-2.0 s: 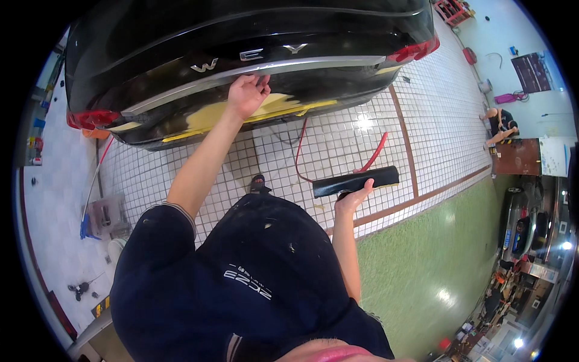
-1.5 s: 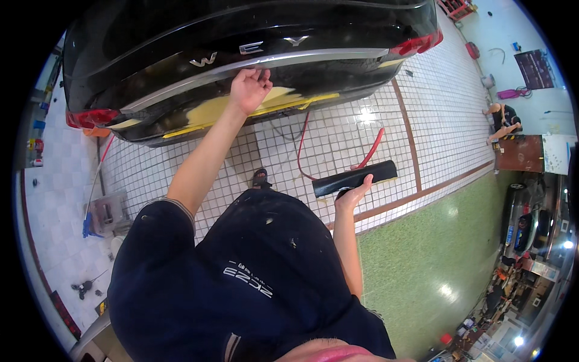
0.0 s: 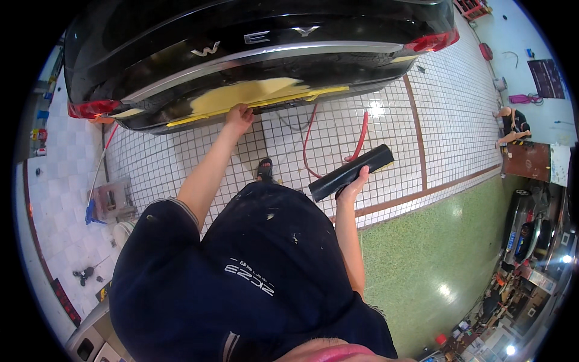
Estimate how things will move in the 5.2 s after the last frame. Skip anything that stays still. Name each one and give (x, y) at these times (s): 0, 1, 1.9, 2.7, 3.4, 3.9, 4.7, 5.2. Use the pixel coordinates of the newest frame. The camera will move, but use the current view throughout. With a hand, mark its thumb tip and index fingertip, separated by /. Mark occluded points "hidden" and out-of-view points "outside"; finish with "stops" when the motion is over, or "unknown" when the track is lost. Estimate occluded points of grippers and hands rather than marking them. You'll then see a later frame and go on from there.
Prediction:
black sanding block: (351, 172) (345, 169) (343, 167) (343, 170) (349, 174) (351, 182) (348, 176) (355, 185)
red water hose: (355, 156) (342, 154) (342, 151) (344, 153) (350, 159) (352, 166) (349, 161) (359, 171)
left hand: (241, 104)/(244, 103) (233, 104)/(234, 106) (229, 100)/(237, 97) (230, 101)/(235, 99) (227, 100)/(236, 93) (229, 98)/(232, 96) (242, 53)/(246, 42) (245, 45)/(251, 36)
right hand: (368, 168)/(354, 160) (363, 160)/(340, 156) (362, 158)/(339, 154) (363, 161)/(341, 159) (366, 167)/(348, 162) (370, 176)/(348, 169) (367, 173)/(350, 165) (369, 183)/(358, 177)

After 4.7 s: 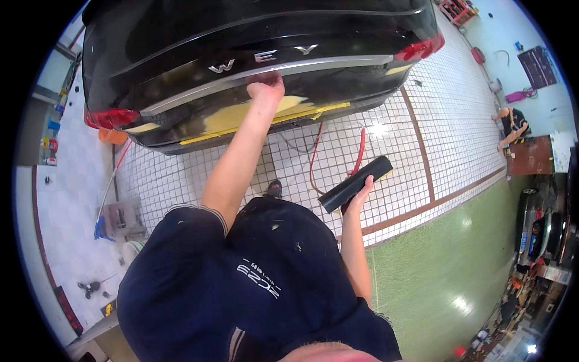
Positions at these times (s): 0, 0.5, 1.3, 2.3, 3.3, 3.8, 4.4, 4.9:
black sanding block: (356, 184) (363, 193) (359, 183) (358, 182) (358, 184) (360, 184) (359, 181) (352, 172)
red water hose: (356, 169) (365, 180) (360, 169) (359, 168) (359, 169) (360, 169) (358, 166) (363, 151)
left hand: (252, 73)/(256, 63) (255, 65)/(259, 58) (244, 130)/(261, 124) (227, 127)/(240, 124) (230, 126)/(242, 121) (229, 126)/(243, 123) (244, 116)/(251, 115) (271, 123)/(273, 124)
right hand: (373, 179)/(356, 174) (376, 190)/(365, 186) (378, 177)/(357, 173) (377, 174)/(356, 171) (373, 176)/(359, 173) (375, 176)/(359, 173) (377, 173)/(359, 169) (365, 165)/(366, 158)

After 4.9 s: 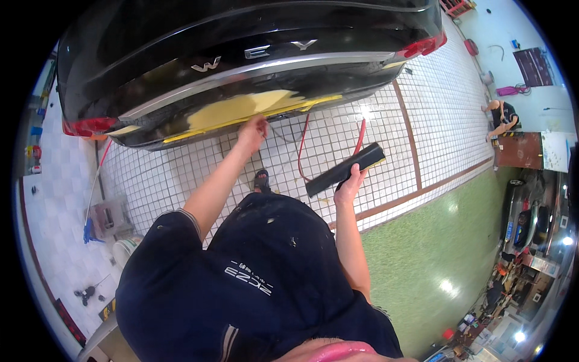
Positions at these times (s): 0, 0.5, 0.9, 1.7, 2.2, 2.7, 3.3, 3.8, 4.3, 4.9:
black sanding block: (346, 170) (315, 136) (304, 135) (247, 115) (224, 114) (214, 118) (214, 119) (219, 120) (220, 119) (227, 120)
red water hose: (357, 149) (342, 115) (323, 112) (327, 43) (260, 46) (237, 68) (236, 59) (240, 57) stops
left hand: (260, 118)/(262, 119) (300, 156)/(302, 147) (287, 141)/(290, 136) (239, 110)/(228, 122) (208, 114)/(201, 125) (198, 117)/(191, 128) (203, 120)/(194, 130) (210, 117)/(200, 128) (212, 116)/(202, 126) (219, 113)/(206, 124)
right hand: (359, 164)/(359, 156) (325, 135)/(331, 131) (309, 141)/(312, 129) (327, 41)/(291, 37) (262, 43)/(220, 51) (257, 68)/(213, 68) (259, 62)/(218, 60) (264, 64)/(228, 58) (264, 64)/(231, 55) (266, 65)/(237, 55)

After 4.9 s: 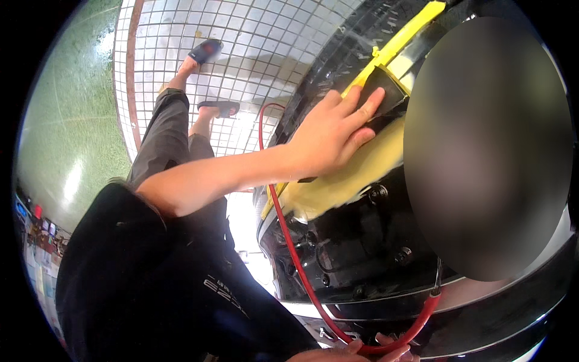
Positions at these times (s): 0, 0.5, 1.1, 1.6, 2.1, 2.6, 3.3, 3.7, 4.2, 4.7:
black sanding block: (351, 125) (381, 90) (369, 103) (356, 111) (376, 77) (368, 91) (390, 74) (390, 76) (365, 100) (353, 116)
left hand: (376, 123)/(389, 82) (414, 83)/(418, 46) (387, 104)/(402, 64) (381, 108)/(393, 66) (397, 86)/(407, 48) (393, 93)/(403, 56) (415, 74)/(419, 41) (417, 80)/(422, 41) (387, 105)/(397, 66) (378, 111)/(389, 71)
right hand: (342, 351)/outside (342, 353)/outside (344, 353)/(375, 361) (348, 360)/outside (350, 360)/outside (353, 357)/outside (353, 354)/outside (352, 354)/outside (353, 353)/outside (354, 352)/outside

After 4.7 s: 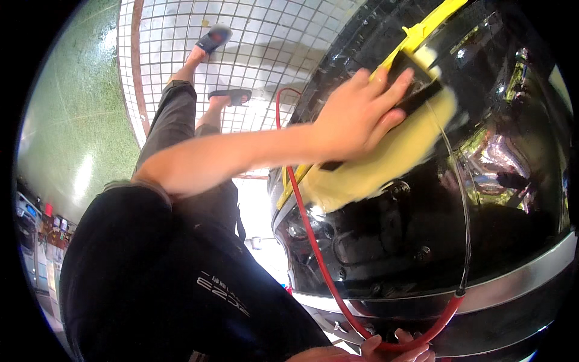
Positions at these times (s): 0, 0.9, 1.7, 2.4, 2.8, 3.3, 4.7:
black sanding block: (378, 110) (341, 150) (191, 160) (261, 95) (326, 124) (288, 125) (380, 132)
red water hose: (398, 348) (402, 344) (225, 190) (367, 118) (350, 56) (343, 45) outside
left hand: (403, 106)/(416, 65) (357, 157)/(371, 113) (205, 209)/(164, 119) outside (340, 42)/(324, 26) (320, 52)/(322, 40) outside
right hand: (368, 348)/outside (370, 335)/(432, 345) (169, 173)/(225, 191) (200, 44)/(288, 81) (278, 84)/(361, 75) (261, 121)/(308, 108) (360, 125)/(387, 124)

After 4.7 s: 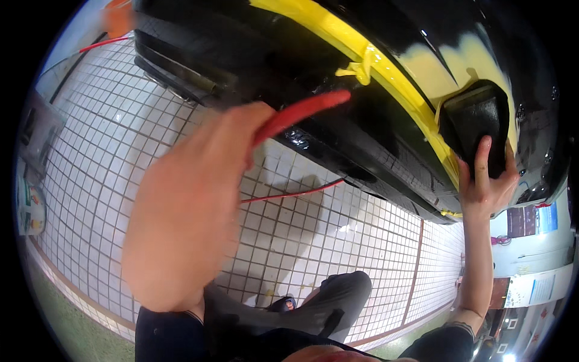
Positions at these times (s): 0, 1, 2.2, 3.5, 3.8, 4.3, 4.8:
black sanding block: (475, 127) (479, 134) (436, 68) (411, 49) (459, 156) (464, 139) (482, 146)
red water hose: (267, 131) (280, 139) (299, 156) (347, 172) (339, 192) (313, 180) (301, 177)
left hand: (227, 164)/(259, 110) (230, 166)/(269, 131) (240, 177)/(284, 144) (309, 194)/(340, 180) (310, 213)/(340, 204) (279, 208)/(319, 190) (266, 203)/(304, 186)
right hand: (456, 146)/(476, 121) (461, 151)/(476, 129) (430, 98)/(430, 64) (425, 73)/(430, 35) (463, 165)/(475, 151) (453, 163)/(466, 146) (461, 160)/(472, 142)

